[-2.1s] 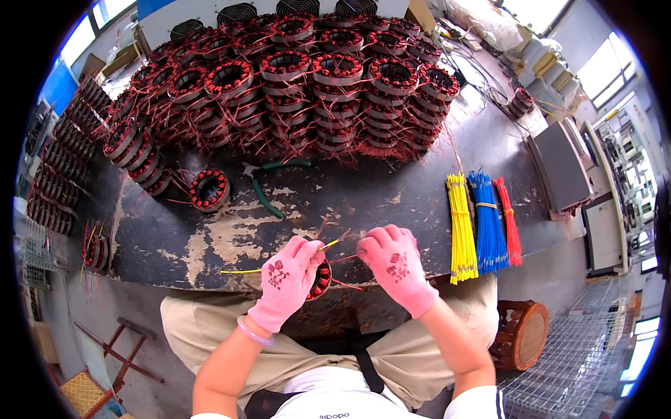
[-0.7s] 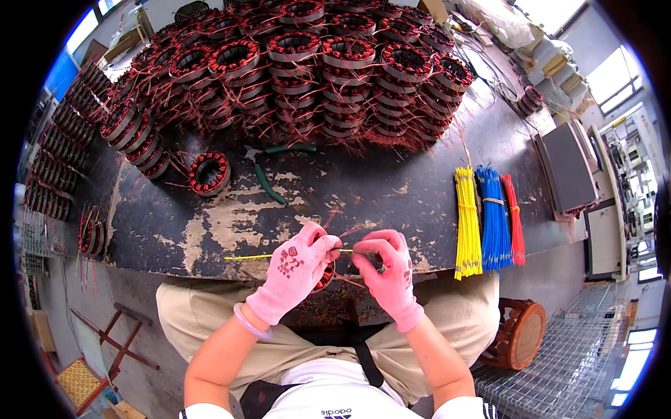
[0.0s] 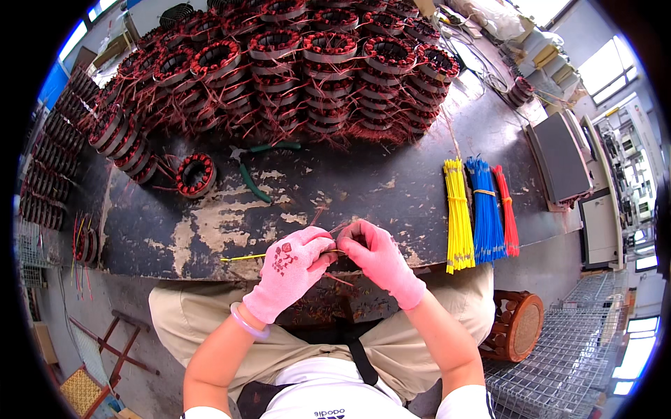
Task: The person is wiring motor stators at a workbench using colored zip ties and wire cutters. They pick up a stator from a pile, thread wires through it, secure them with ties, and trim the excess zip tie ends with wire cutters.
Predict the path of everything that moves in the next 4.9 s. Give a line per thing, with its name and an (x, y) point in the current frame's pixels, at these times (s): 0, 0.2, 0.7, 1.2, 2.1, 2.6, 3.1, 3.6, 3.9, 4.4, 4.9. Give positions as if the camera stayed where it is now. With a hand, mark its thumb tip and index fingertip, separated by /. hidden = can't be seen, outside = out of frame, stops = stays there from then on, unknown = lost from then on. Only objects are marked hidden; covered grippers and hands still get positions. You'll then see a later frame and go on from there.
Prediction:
right hand: (341, 244)/(340, 240) (345, 248)/(351, 235) (344, 254)/(345, 259) (342, 252)/(344, 244) (345, 258)/(344, 248) (345, 260)/(345, 253) (345, 260)/(346, 259) (352, 263)/(354, 246) (339, 258)/(340, 242) (342, 261)/(341, 252) (341, 263)/(339, 253)

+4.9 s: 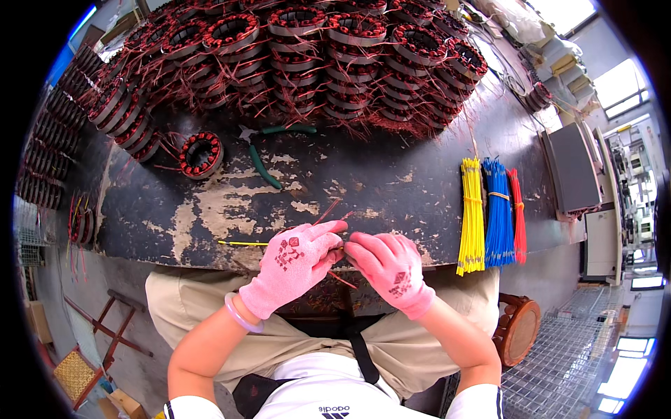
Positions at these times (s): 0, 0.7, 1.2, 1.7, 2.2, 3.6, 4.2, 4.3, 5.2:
ring-shaped motor stator with red windings: hidden (305, 265) (298, 260) (321, 258) (305, 260) (302, 247) stops
blue lead wire: hidden hidden hidden (294, 291) (285, 249) stops
left hand: (335, 253)/(338, 244) (313, 237)/(320, 221) (305, 222)/(309, 209) (358, 313)/(378, 310) (307, 239)/(326, 206) (342, 251)/(343, 238) (343, 251)/(344, 242) stops
right hand: (352, 258)/(351, 248) (352, 262)/(333, 246) (496, 261)/(486, 276) (384, 344)/(400, 340) (328, 237)/(324, 230) (355, 234)/(355, 230) (354, 249)/(349, 255) (357, 252)/(353, 260) (356, 258)/(352, 258)

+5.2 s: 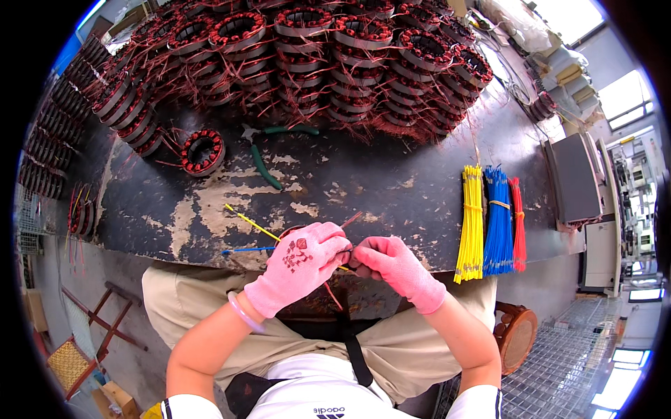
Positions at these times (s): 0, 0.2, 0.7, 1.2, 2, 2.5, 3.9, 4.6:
left hand: (344, 258)/(344, 248) (346, 259)/(345, 248) (346, 259)/(346, 248) (346, 261)/(347, 250) (334, 260)/(337, 251) (337, 261)/(342, 251) (311, 241)/(324, 224) (300, 235)/(311, 216)
right hand: (354, 262)/(349, 261) (364, 260)/(362, 248) (360, 255)/(369, 242) (363, 261)/(364, 251) (377, 276)/(388, 267) (352, 257)/(349, 264) (356, 262)/(334, 247) (519, 265)/(510, 282)

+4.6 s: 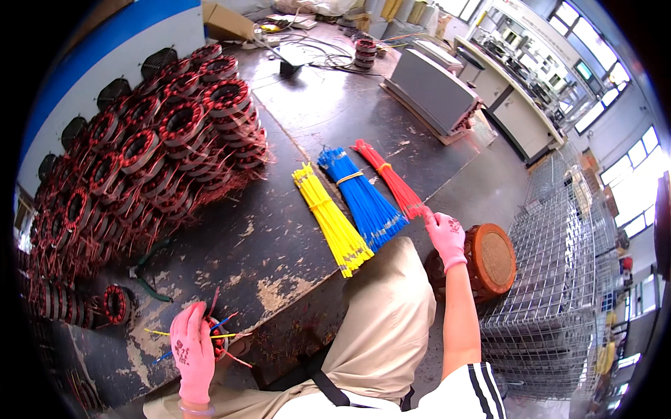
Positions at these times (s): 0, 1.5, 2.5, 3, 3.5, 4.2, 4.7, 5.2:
red lead wire: (398, 186) (430, 192) (190, 342) (190, 340) (197, 338) stops
left hand: (203, 323)/(201, 305) (201, 324)/(194, 304) (215, 315)/(209, 304) (223, 318)/(219, 311) (236, 317)/(230, 310) stops
right hand: (422, 208)/(429, 226) (457, 219)/(458, 207) (230, 312)/(227, 308) (237, 306)/(230, 302) (238, 301)/(236, 298) (249, 312)/(245, 308) (244, 307)/(242, 295) (250, 310)/(250, 308)

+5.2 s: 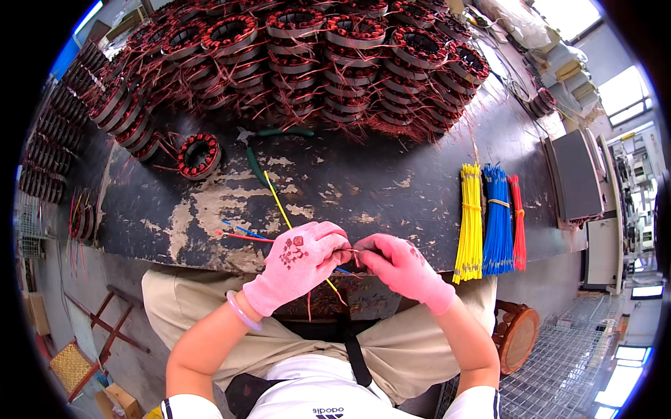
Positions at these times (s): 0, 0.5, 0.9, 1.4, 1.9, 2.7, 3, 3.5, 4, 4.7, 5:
ring-shaped motor stator with red windings: hidden hidden hidden hidden hidden hidden hidden hidden (296, 254) (235, 252) (246, 244)
yellow lead wire: (295, 236) (295, 236) (295, 236) (295, 236) (295, 236) (295, 236) (295, 236) (295, 236) (285, 235) (220, 239) (232, 231)
blue lead wire: (285, 246) (285, 246) (285, 246) (285, 246) (285, 246) (285, 246) (285, 246) (285, 246) (277, 245) (217, 251) (233, 241)
red lead wire: (281, 243) (280, 243) (283, 243) (282, 242) (271, 241) (270, 241) (270, 240) (271, 241) (268, 245) (213, 252) (227, 244)
green-handled wire cutters: (261, 145) (261, 145) (261, 145) (261, 145) (261, 145) (261, 145) (261, 145) (261, 145) (261, 145) (272, 171) (304, 172)
left hand: (339, 256)/(342, 248) (339, 257)/(342, 248) (339, 258)/(343, 251) (339, 259)/(344, 251) (322, 257)/(327, 250) (326, 258)/(329, 250) (326, 258)/(329, 251) (328, 255)/(328, 244) (297, 288)/(312, 232) (252, 283)/(239, 229) (261, 278)/(251, 222)
right hand: (359, 256)/(356, 253) (357, 256)/(362, 238) (361, 256)/(359, 256) (358, 257)/(358, 250) (381, 287)/(385, 278) (350, 262)/(347, 247) (345, 254)/(348, 254) (350, 260)/(334, 244) (348, 230)/(339, 208) (280, 201)/(296, 149) (314, 203)/(339, 155)

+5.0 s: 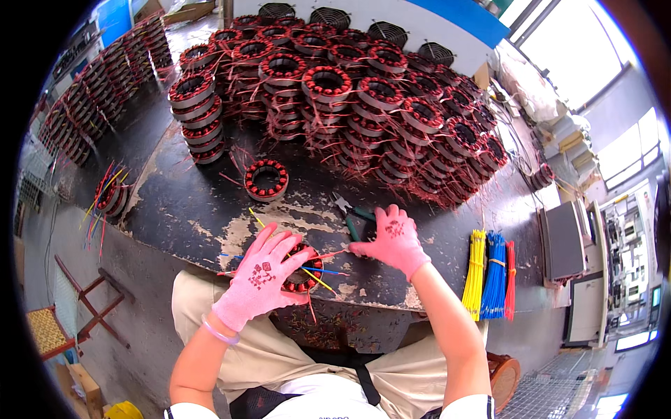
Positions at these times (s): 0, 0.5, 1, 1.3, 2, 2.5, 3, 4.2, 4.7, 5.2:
ring-shaped motor stator with red windings: (298, 268) (318, 259) (320, 255) (321, 255) (322, 255) (322, 255) (320, 256) stops
yellow lead wire: (289, 255) (312, 248) (317, 246) (318, 247) (313, 247) (312, 246) (310, 250) (299, 259) stops
blue lead wire: (282, 264) (301, 251) (306, 244) (307, 246) (305, 251) (304, 251) (309, 253) (305, 261) stops
red lead wire: (280, 265) (297, 251) (305, 244) (304, 245) (305, 255) (305, 255) (307, 259) (305, 276) stops
green-handled wire cutters: (354, 218) (402, 283) (388, 290) (388, 285) (387, 295) (386, 292) (392, 282) (392, 289) (381, 289) (389, 282)
left hand: (303, 300)/(309, 250) (308, 288)/(327, 239) (307, 285)/(333, 239) (307, 286)/(333, 239) (314, 284)/(328, 233) (314, 285)/(328, 234) (320, 285)/(324, 230) (325, 281)/(307, 228) stops
right hand: (354, 245)/(379, 209) (404, 294)/(380, 283) (381, 295)/(364, 301) (379, 290)/(367, 297) (385, 303)/(366, 306) (382, 301)/(367, 304) (388, 288)/(370, 295) (388, 292)/(364, 300) (379, 292)/(357, 302) (383, 286)/(370, 291)

